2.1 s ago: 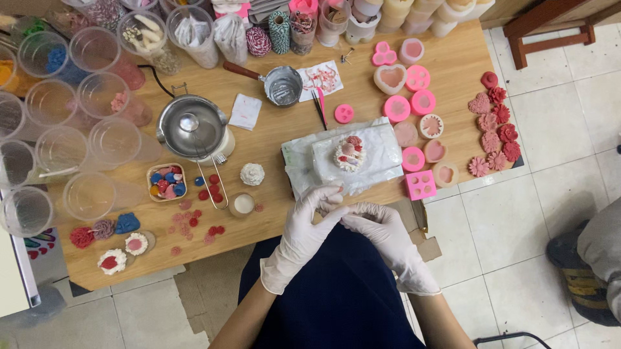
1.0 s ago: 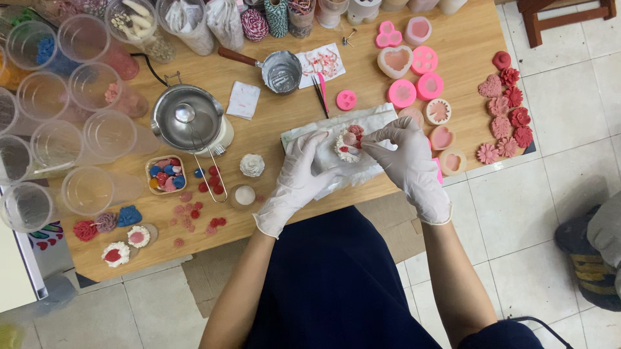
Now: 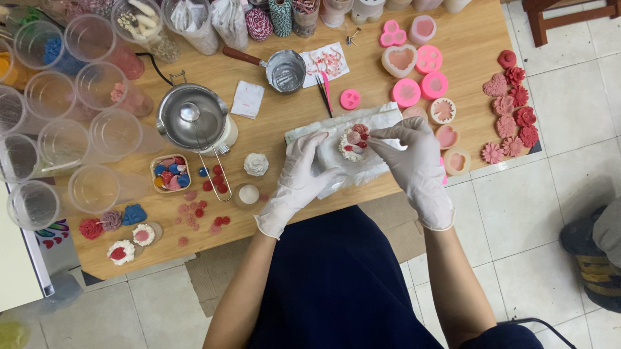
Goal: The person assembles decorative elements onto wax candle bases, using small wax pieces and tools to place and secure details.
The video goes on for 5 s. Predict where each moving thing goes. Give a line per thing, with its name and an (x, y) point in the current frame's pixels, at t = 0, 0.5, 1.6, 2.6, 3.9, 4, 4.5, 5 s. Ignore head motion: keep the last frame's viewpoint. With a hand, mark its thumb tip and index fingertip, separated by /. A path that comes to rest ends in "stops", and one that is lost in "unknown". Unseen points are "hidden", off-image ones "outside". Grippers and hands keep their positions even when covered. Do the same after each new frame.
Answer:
cupcake candle with red and pink toppings: (354, 142) (352, 144) (295, 45) (145, 310) (105, 271) (106, 269) (102, 264) (102, 264)
left hand: (341, 174)/(325, 133) (354, 167)/(338, 130) (326, 108)/(286, 44) (168, 301)/(126, 324) (127, 273)/(100, 282) (128, 274)/(101, 283) (128, 313)/(108, 320) (158, 269)/(142, 273)
right hand: (370, 146)/(377, 133) (393, 147)/(391, 138) (354, 172)/(385, 112) (339, 190)/(334, 126) (328, 179)/(328, 144) (319, 188)/(318, 151) (318, 194)/(313, 170) (301, 213)/(297, 198)

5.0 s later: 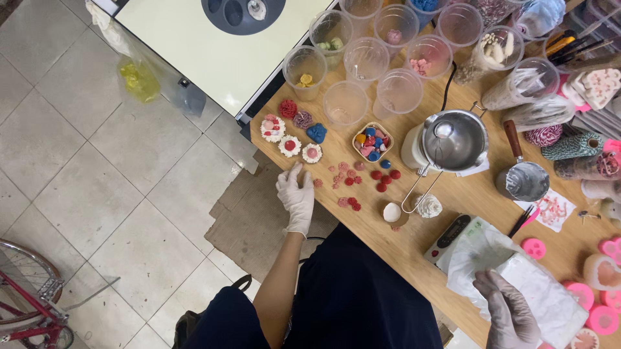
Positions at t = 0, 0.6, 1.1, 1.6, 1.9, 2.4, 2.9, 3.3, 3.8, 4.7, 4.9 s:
plain white whipped-top candle: (428, 207) (428, 207) (428, 207) (428, 207) (432, 202) (489, 242) (552, 295) (546, 287) stops
left hand: (310, 176)/(300, 165) (333, 188)/(313, 172) (382, 205)/(383, 196) (344, 205)/(341, 197) (337, 206)/(334, 197) (343, 191)/(337, 178) (352, 182)/(351, 170) (336, 178)/(332, 170) (362, 197)/(360, 189) (387, 197)/(388, 185) (339, 188)/(333, 180)
right hand: (495, 296)/(493, 279) (497, 298)/(495, 279) (479, 278)/(527, 255) (421, 209)/(477, 205) (424, 206)/(473, 200) (474, 243)/(536, 243) (531, 291)/(594, 304) (520, 285)/(581, 296) (542, 285)/(611, 301) (549, 290)/outside (541, 283)/(612, 302)

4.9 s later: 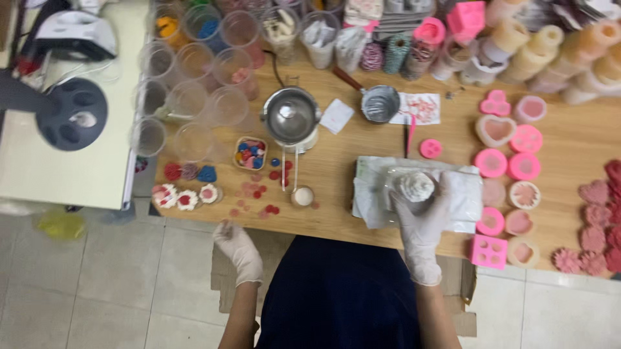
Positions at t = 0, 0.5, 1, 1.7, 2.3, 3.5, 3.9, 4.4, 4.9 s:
plain white whipped-top candle: (415, 187) (413, 185) (404, 197) (410, 174) (412, 180) (412, 180) (412, 180) (411, 184) (464, 165)
small pink wax piece: hidden hidden hidden hidden (354, 237) hidden hidden (453, 208) (499, 201)
left hand: (235, 223)/(225, 220) (240, 216)/(230, 211) (246, 214)/(235, 210) (244, 205)/(236, 204) (349, 244)/(345, 214) (384, 223)/(367, 187) (400, 212)/(382, 164) (402, 203)/(398, 172) (445, 204)/(444, 168)
right hand: (392, 195)/(440, 173) (389, 199)/(434, 176) (383, 206)/(420, 184) (384, 186)/(420, 165) (361, 246)/(358, 233) (444, 204)/(444, 201) (438, 205)/(439, 202) (462, 207)/(458, 208) (509, 211)/(504, 210)

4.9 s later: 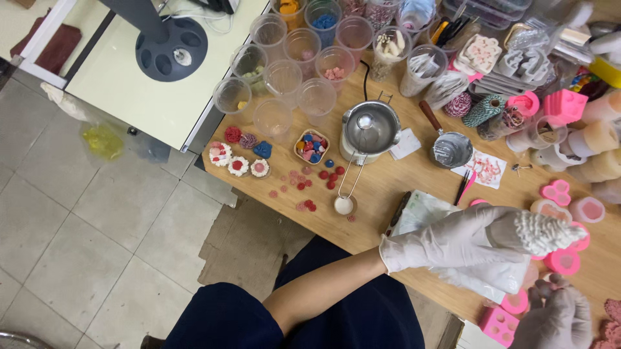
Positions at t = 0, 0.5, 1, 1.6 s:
plain white whipped-top candle: (536, 233) (570, 218) (577, 221) (577, 212)
small pink wax piece: (552, 285) outside outside outside
left hand: (506, 261)/(518, 226) (533, 264)/(548, 229) (560, 254)/(583, 230) (562, 238)/(596, 226)
right hand: (560, 299)/(554, 295) outside outside outside

